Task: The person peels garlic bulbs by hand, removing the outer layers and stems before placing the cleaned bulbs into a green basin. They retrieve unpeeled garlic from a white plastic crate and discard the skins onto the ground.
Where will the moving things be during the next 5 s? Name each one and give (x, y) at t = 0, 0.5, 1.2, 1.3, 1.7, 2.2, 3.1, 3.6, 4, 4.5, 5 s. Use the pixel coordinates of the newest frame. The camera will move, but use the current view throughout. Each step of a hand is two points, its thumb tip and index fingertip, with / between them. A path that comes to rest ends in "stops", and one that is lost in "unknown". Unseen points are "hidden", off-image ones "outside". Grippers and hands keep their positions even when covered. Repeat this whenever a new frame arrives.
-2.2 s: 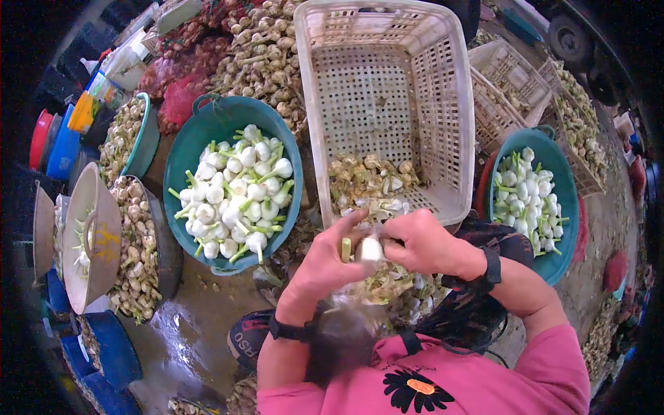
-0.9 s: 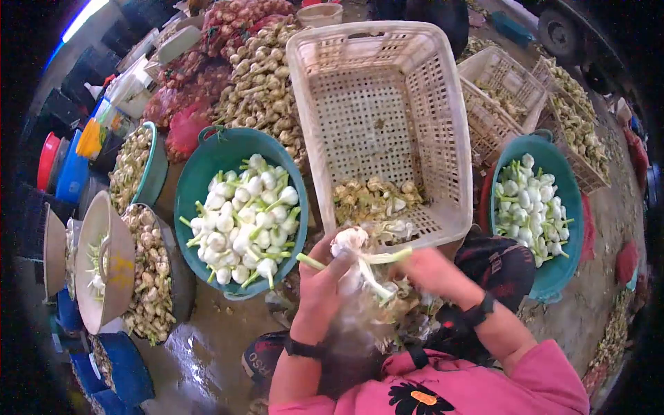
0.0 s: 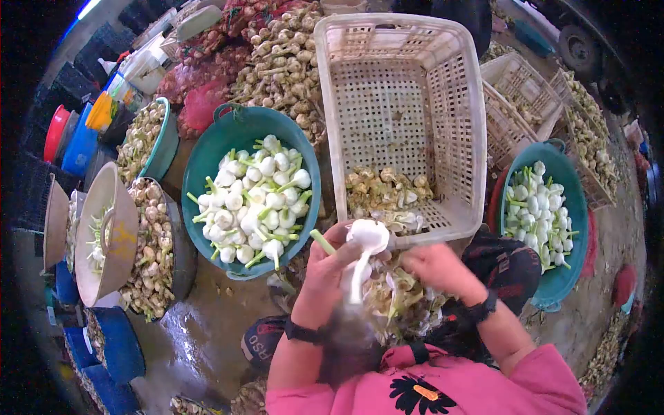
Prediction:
white garlic bulb with long stem: (368, 237) (381, 245) (386, 220) (365, 221) (296, 220) hidden hidden hidden hidden hidden hidden
peeled garlic bulb with green stem: (325, 244) (351, 249) (382, 252) (363, 254) (296, 250) hidden hidden hidden hidden hidden hidden
garlic bulb with thin stem: hidden hidden hidden hidden hidden hidden (385, 239) (378, 260) (377, 277) (381, 255) (391, 242)
left hand: (358, 241)/(367, 221) (385, 253)/(383, 236) (384, 231)/(381, 215) (348, 216)/(360, 212) (274, 214)/(290, 212) (107, 241)/(120, 232) (384, 259)/(369, 221) (382, 273)/(369, 231) (383, 292)/(373, 243) (378, 268)/(377, 237) (387, 257)/(380, 223)
right hand: (413, 262)/(414, 260) (405, 244)/(398, 231) (410, 247)/(411, 248) (415, 234)/(416, 234) (385, 171)/(391, 164) (390, 168)/(394, 162) (391, 250)/(394, 222) (390, 262)/(389, 234) (419, 212)/(417, 231) (399, 259)/(401, 252) (395, 259)/(398, 223)

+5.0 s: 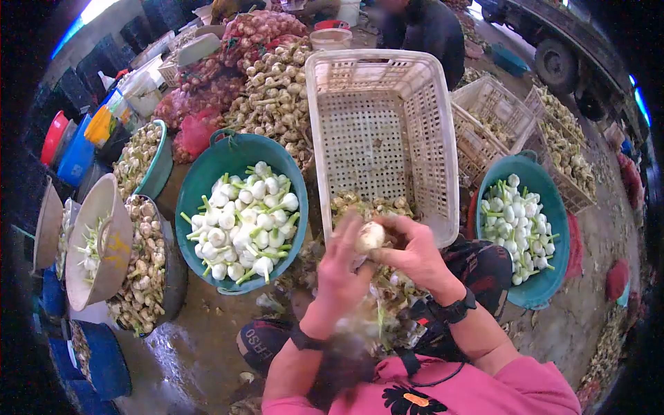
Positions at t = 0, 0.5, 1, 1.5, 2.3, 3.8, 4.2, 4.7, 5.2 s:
garlic bulb with thin stem: (370, 237) (370, 241) (366, 250) (371, 249) (375, 264) (373, 248) (354, 242) (358, 245) (350, 263)
left hand: (368, 251)/(359, 218) (371, 259)/(358, 224) (375, 261)/(366, 234) (367, 262)/(369, 227) (382, 285)/(377, 234) (361, 241)/(366, 228) (340, 235)/(351, 225) (343, 237)/(353, 224) (347, 257)/(346, 242)
right hand: (375, 251)/(375, 222) (385, 247)/(383, 220) (384, 251)/(395, 253) (391, 263)/(392, 255) (394, 280)/(394, 271) (388, 253)/(388, 243) (390, 272)/(395, 270) (382, 241)/(381, 241) (370, 273)/(365, 274)

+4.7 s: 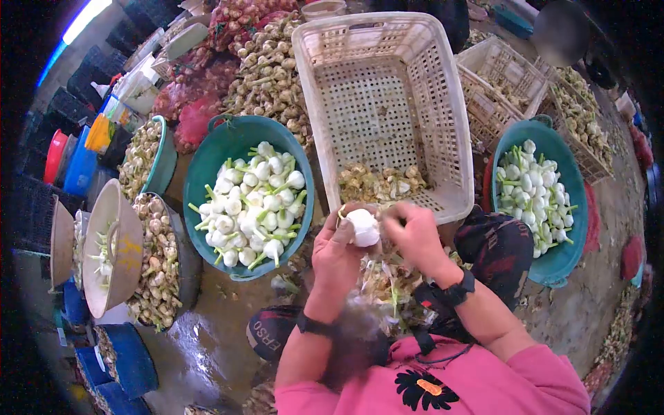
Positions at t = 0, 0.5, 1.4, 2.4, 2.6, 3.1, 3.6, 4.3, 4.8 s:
garlic bulb with thin stem: (361, 227) (354, 247) hidden hidden hidden hidden hidden hidden hidden
garlic bulb with green stem: hidden hidden hidden (351, 221) (363, 231) (360, 233) (356, 223) (352, 230) (347, 234)
left hand: (344, 219)/(354, 204) (349, 241)/(348, 224) (125, 233)/(138, 217) (364, 232)/(341, 197) (373, 245)/(358, 208) (371, 246)/(356, 211) (372, 239)/(351, 205) (359, 250)/(349, 204) (349, 236)/(350, 211)
right hand: (388, 220)/(388, 219) (376, 257)/(371, 257) (374, 182)/(371, 171) (374, 204)/(371, 185) (382, 210)/(379, 205) (382, 234)/(389, 236) (385, 227)/(381, 224) (407, 224)/(411, 223) (380, 246)/(370, 227)

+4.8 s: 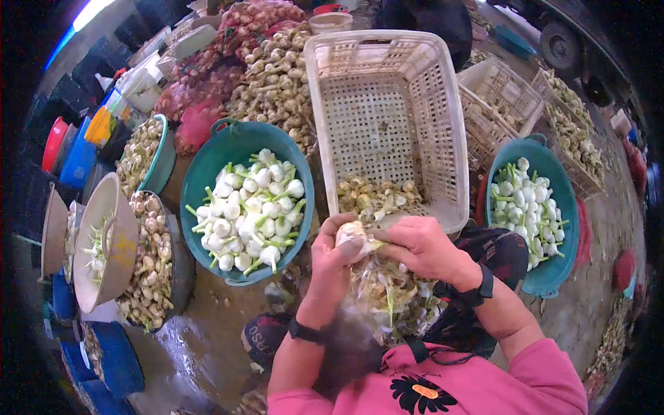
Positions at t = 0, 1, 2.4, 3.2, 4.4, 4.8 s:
garlic bulb with green stem: (353, 239) (362, 231) (340, 218) (343, 224) (330, 240) (345, 243)
left hand: (355, 241)/(356, 217) (323, 210)/(349, 209) (324, 209)/(327, 201) (324, 214)/(332, 209) (310, 220)/(318, 221) (328, 218)/(326, 217)
right hand: (384, 251)/(375, 233) (372, 264)/(375, 261) (359, 226)/(358, 224) (373, 214)/(376, 221) (360, 195)/(356, 188) (360, 178)/(357, 177)

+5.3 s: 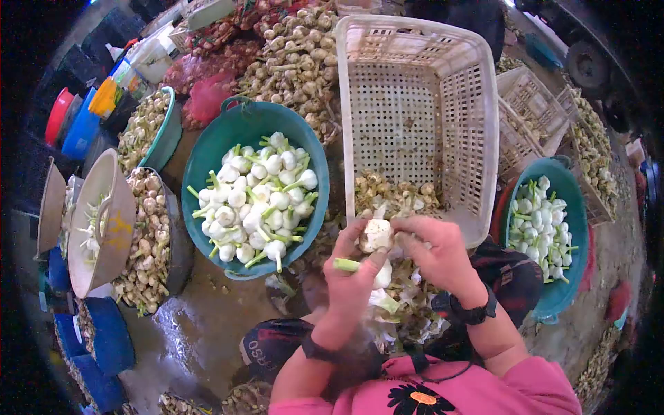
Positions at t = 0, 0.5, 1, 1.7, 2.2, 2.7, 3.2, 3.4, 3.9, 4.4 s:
garlic bulb with green stem: (380, 274) (375, 272) (369, 312) (380, 295) (373, 279) (388, 280) (392, 299) (389, 287) (357, 256) (506, 216)
garlic bulb with thick husk: (378, 234) (389, 253) (395, 283) (393, 254) (404, 262) (406, 249) (407, 259) (407, 240) (346, 228) (505, 184)
left hand: (381, 252)/(369, 219) (389, 267)/(390, 237) (385, 297)/(397, 254) (402, 269)/(398, 245) (401, 285)/(401, 247) (417, 269)/(410, 250) (390, 261)/(407, 256) (378, 243)/(397, 231) (332, 220)/(355, 216) (479, 171)/(495, 178)
right hand: (402, 239)/(400, 214) (406, 262)/(416, 257) (429, 242)/(432, 242) (420, 268)/(415, 252) (418, 254)/(415, 250) (425, 245)/(422, 243) (429, 239)/(416, 244) (434, 226)/(422, 225) (443, 239)/(429, 238) (405, 285)/(407, 280)

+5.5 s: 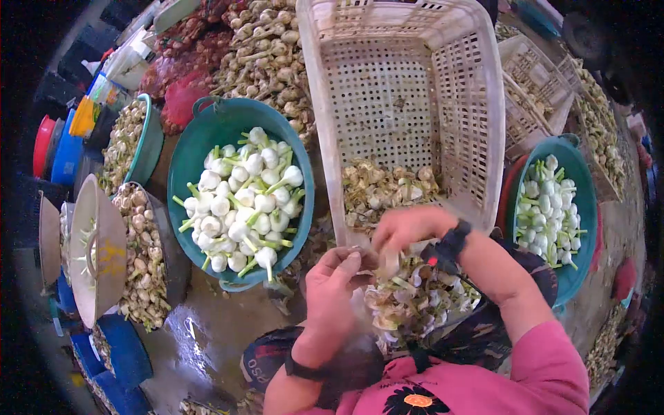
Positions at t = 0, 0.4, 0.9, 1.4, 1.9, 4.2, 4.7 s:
garlic bulb with brown skin: hidden hidden (390, 233) (371, 277) (350, 280) (393, 269) (409, 280)
left hand: (355, 258)/(362, 252) (362, 258)/(368, 255) (360, 250)/(363, 240) (370, 275)/(371, 259) (348, 268)/(358, 266) (380, 286)/(368, 270) (379, 287)/(379, 276)
right hand: (390, 248)/(386, 246) (394, 195)/(389, 184) (404, 242)/(385, 216) (392, 310)/(398, 271) (386, 321)/(388, 303) (414, 269)/(414, 248) (458, 245)/(445, 238)

